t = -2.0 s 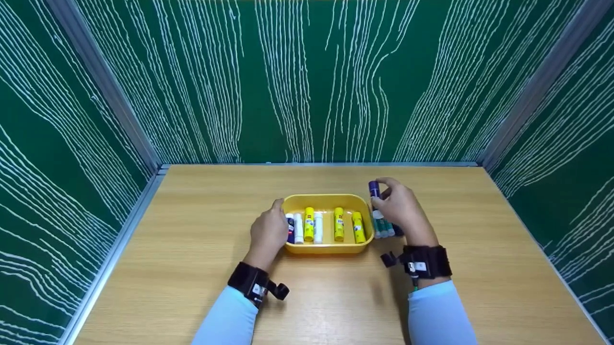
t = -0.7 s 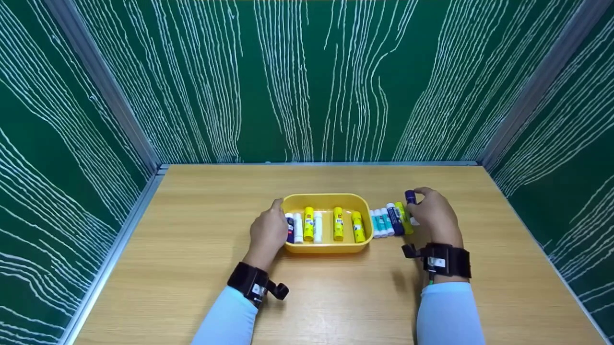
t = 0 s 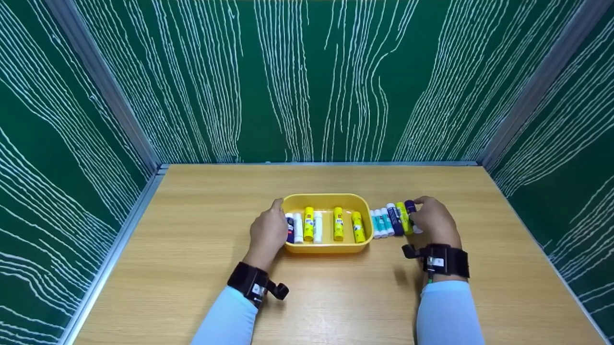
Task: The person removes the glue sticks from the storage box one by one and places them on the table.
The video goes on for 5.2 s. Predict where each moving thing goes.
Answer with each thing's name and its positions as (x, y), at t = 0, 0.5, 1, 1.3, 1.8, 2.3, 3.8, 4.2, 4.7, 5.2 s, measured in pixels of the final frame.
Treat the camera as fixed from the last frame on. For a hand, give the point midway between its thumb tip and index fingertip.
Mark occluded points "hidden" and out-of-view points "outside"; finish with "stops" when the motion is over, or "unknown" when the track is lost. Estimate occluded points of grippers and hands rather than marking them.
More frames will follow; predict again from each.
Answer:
right hand: (427, 208) (427, 211) (426, 210) (427, 208) (426, 210) (426, 208) (367, 198) (351, 209) (345, 215) (343, 215)

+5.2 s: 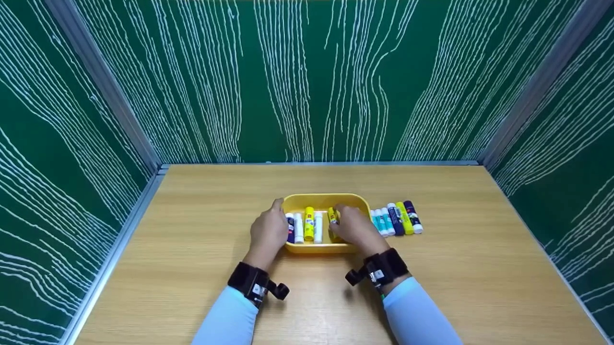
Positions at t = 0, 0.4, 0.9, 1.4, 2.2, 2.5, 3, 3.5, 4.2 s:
yellow glue stick: (334, 223) (334, 223) (334, 224) (335, 221) (350, 206) (365, 198) (393, 193) (415, 197) (424, 211)
right hand: (343, 214) (344, 215) (344, 214) (343, 210) (359, 195) (374, 189) (403, 183) (426, 189) (438, 204)

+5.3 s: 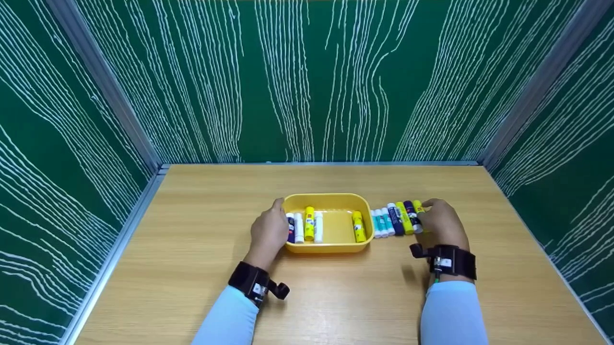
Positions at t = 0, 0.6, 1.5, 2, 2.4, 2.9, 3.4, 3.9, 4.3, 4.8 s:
left hand: (295, 201) (295, 201) (295, 201) (296, 201) (296, 201) (295, 202) (295, 201) (296, 202) (295, 201) (327, 198)
right hand: (435, 209) (435, 208) (437, 210) (434, 207) (434, 207) (434, 202) (404, 189) (376, 199) stops

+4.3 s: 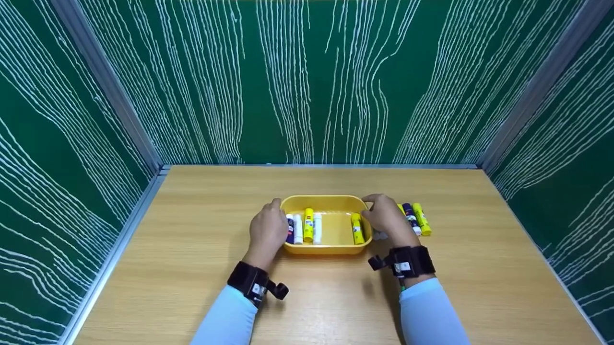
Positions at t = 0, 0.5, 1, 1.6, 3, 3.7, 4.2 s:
yellow glue stick: (357, 229) (357, 229) (357, 229) (358, 228) (358, 226) (337, 215) (301, 205)
left hand: (294, 203) (327, 199) (357, 203) (366, 213) (373, 221) (351, 204) (316, 194)

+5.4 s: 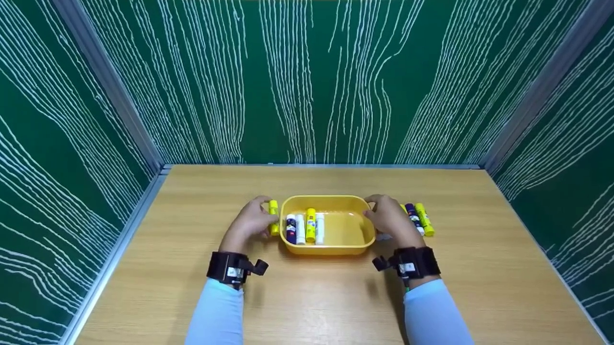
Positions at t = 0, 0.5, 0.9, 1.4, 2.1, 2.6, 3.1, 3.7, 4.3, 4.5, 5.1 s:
yellow glue stick: (273, 218) (277, 229) stops
white glue stick: (319, 228) (319, 228) (319, 228) (319, 228) (319, 228) (319, 228) (319, 228) hidden hidden hidden (332, 228)
left hand: (287, 206) (293, 219) (292, 220) (292, 216) (292, 193) (320, 200) (332, 222) (336, 222) (340, 225) stops

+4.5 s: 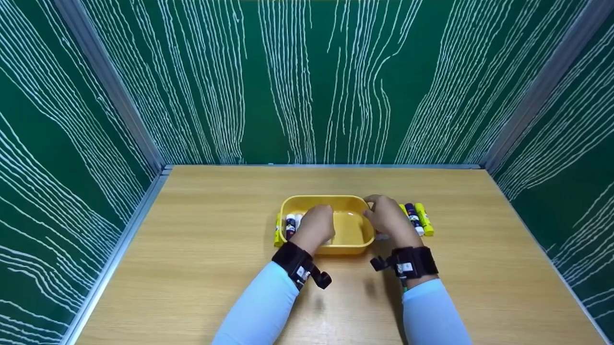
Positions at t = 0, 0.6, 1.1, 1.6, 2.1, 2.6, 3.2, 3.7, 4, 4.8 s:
white glue stick: hidden (331, 227) (328, 220) (323, 214) (308, 207) (281, 201) (266, 220) (271, 228) stops
left hand: (340, 224) (343, 222) (344, 211) (338, 204) (322, 197) (294, 191) (280, 209) (286, 219) (287, 219) (286, 214)

